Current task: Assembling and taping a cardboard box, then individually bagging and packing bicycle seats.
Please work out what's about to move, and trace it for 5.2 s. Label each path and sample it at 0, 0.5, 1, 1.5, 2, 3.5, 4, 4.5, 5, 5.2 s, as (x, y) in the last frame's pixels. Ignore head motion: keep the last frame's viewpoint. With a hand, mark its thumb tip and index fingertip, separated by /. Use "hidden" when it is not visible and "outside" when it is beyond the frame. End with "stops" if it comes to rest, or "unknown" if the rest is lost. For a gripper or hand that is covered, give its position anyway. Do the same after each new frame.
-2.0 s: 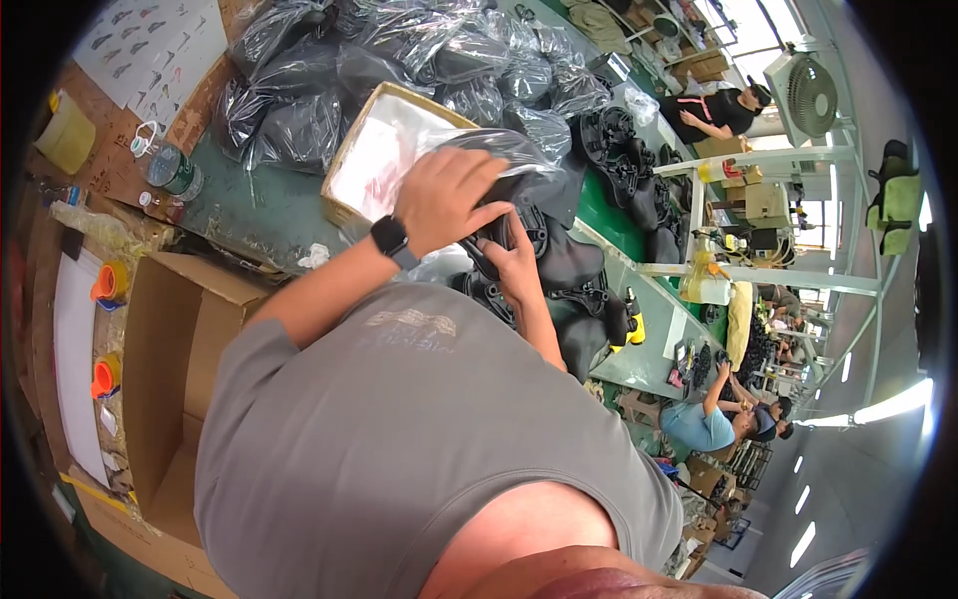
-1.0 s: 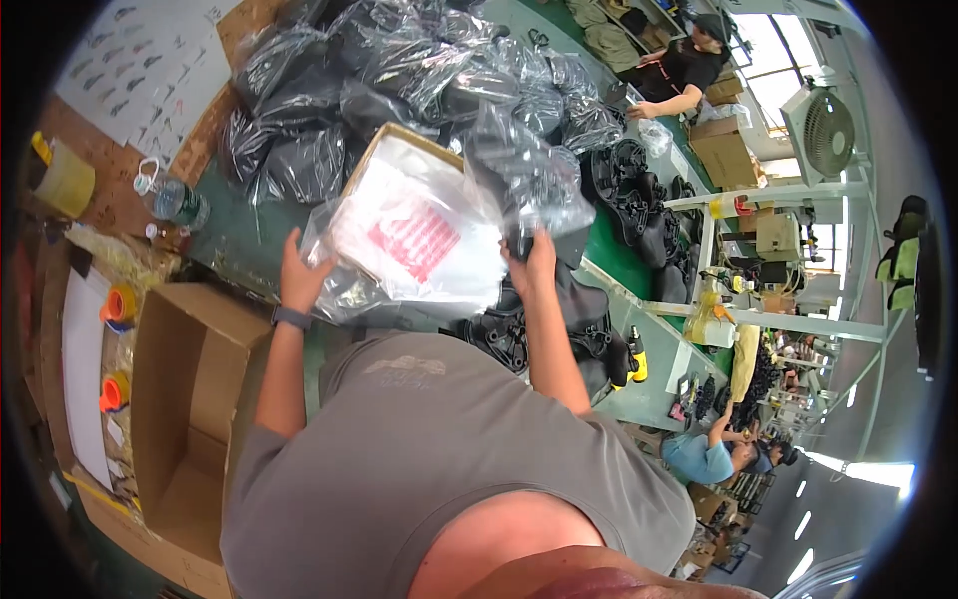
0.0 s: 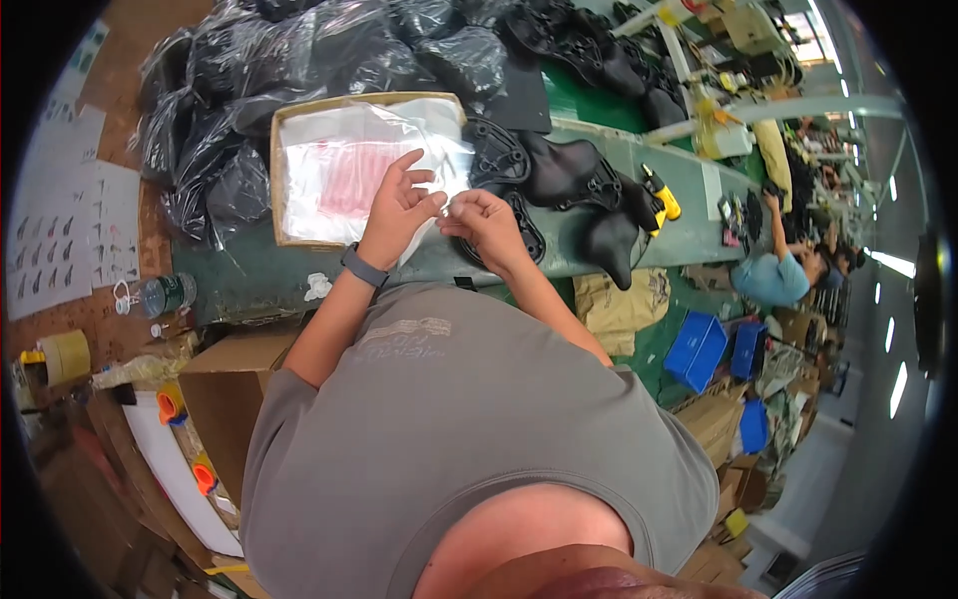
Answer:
black bicycle seat: (516, 232) (516, 232) (475, 239) (484, 244) (532, 259) (460, 143) (319, 89) hidden hidden hidden
clear plastic bag: (404, 202) (448, 227) (407, 252) (396, 267) (387, 204) (422, 119) (297, 87) hidden hidden hidden
clear plastic bag: hidden hidden hidden hidden hidden hidden hidden (371, 177) (381, 178) (349, 185)
left hand: (441, 198)/(419, 158) (471, 229)/(471, 229) (346, 270)/(342, 258) (316, 247)/(336, 253) (334, 178)/(343, 174) (401, 172)/(393, 164) (342, 205)/(326, 176) (368, 277)/(366, 262) (426, 194)/(416, 190) (406, 187)/(386, 189)
right hand: (457, 207)/(453, 205) (505, 222)/(506, 214) (507, 209)/(514, 217) (504, 210)/(519, 204) (543, 281)/(533, 287) (462, 199)/(476, 168) (329, 118)/(332, 103) (405, 240)/(407, 235) (596, 284)/(629, 275) (573, 274)/(596, 266)

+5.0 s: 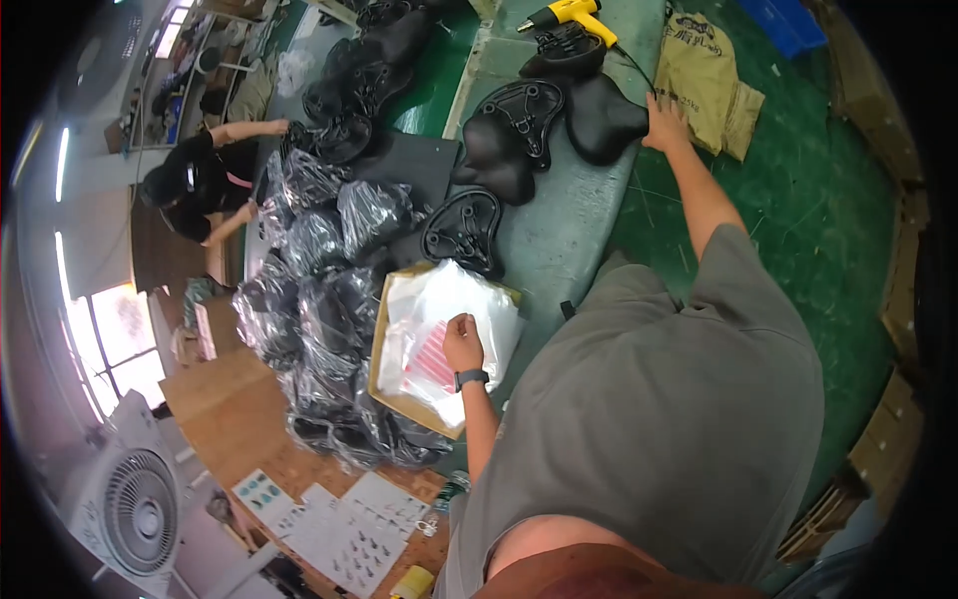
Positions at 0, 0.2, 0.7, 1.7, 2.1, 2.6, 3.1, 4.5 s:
black bicycle seat: (602, 120) (584, 126) (565, 201) (424, 395) (399, 445) (432, 463) (386, 450) hidden
clear plastic bag: (446, 341) (450, 351) (442, 349) (451, 397) (440, 445) (388, 465) (363, 468) hidden
left hand: (470, 319)/(466, 321) (467, 311)/(464, 325) (468, 314)/(467, 322) (440, 423)/(441, 420) (429, 476)/(430, 470) (382, 467)/(381, 464) (405, 460)/(393, 466) (502, 351)/(477, 345)
right hand: (644, 142)/(647, 96) (623, 166)/(626, 126) (603, 227)/(602, 178) (464, 363)/(459, 368) (448, 420)/(436, 409) (469, 416)/(418, 421) (422, 426)/(410, 409) (536, 177)/(541, 151)

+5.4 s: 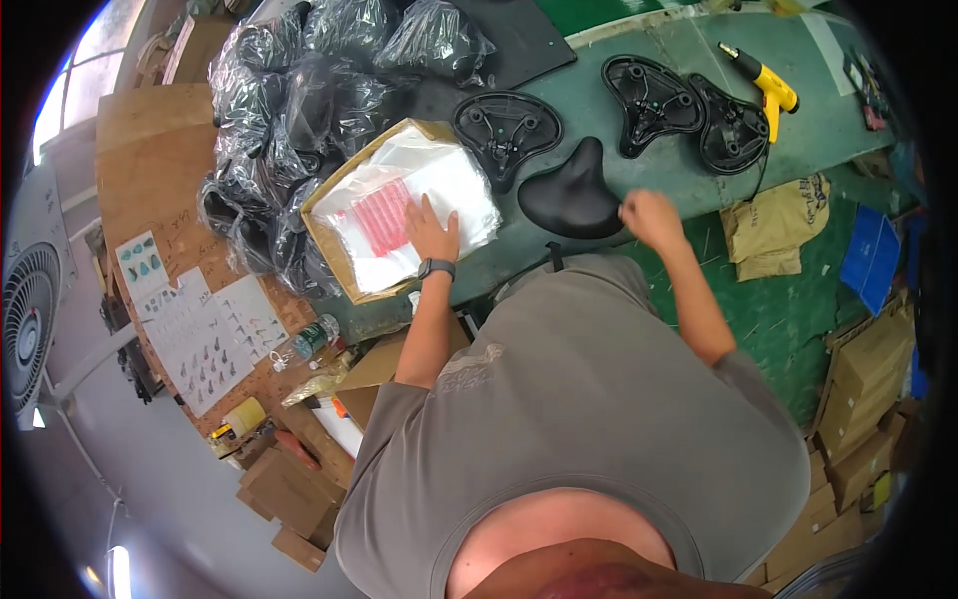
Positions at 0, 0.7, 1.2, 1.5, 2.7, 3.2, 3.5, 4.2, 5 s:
black bicycle seat: (572, 196) (572, 203) (585, 203) (508, 178) (354, 266) (391, 285) (364, 266) (328, 288) hidden
clear plastic bag: (407, 207) (405, 205) (408, 205) (406, 206) (299, 337) (304, 359) (290, 319) (287, 337) hidden
left hand: (455, 211)/(426, 194) (433, 201)/(438, 197) (440, 195)/(440, 192) (442, 182)/(449, 182) (269, 293)/(273, 284) (352, 333)/(332, 328) (364, 323)/(331, 318) (284, 381)/(267, 383) (410, 328)/(400, 314)
right hand: (619, 210)/(621, 204) (612, 239)/(617, 190) (598, 224)/(591, 226) (529, 235)/(534, 207) (416, 284)/(378, 242) (445, 307)/(428, 255) (418, 294)/(412, 235) (374, 282)/(337, 266) (497, 268)/(493, 254)

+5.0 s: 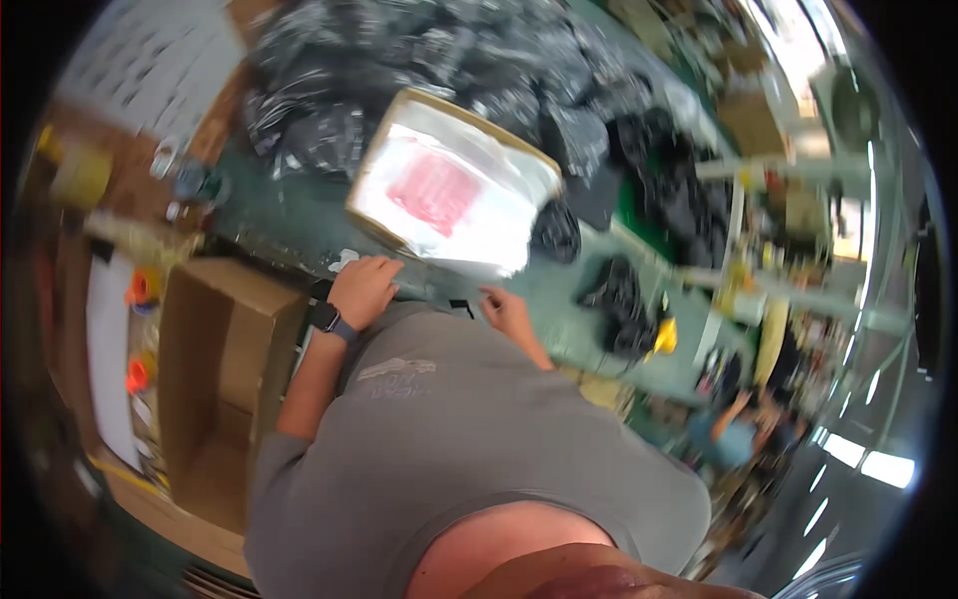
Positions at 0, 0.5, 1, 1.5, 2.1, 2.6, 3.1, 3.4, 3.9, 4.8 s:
black bicycle seat: (555, 232) (555, 232) (571, 250) (565, 297) (585, 294) (596, 246) (592, 254) (605, 264) (636, 278) (549, 233)
clear plastic bag: (449, 195) (449, 195) (456, 196) (440, 191) (451, 193) (467, 222) (470, 253) (482, 243) (463, 237) (555, 193)
left hand: (396, 286)/(401, 266) (486, 252)/(483, 223) (483, 243)/(473, 229) (481, 221)/(463, 219) (459, 179)/(461, 190) (474, 247)/(480, 247) (465, 243)/(467, 247) (483, 260)/(485, 266) (486, 170)/(485, 180) (519, 239)/(523, 218)
right hand: (482, 301)/(483, 289) (527, 268)/(527, 264) (534, 251)/(541, 248) (512, 324)/(536, 319) (544, 294)/(532, 296) (535, 261)/(508, 255) (539, 278)/(514, 270) (542, 277)/(520, 270) (554, 305)/(586, 271) (538, 267)/(538, 246)

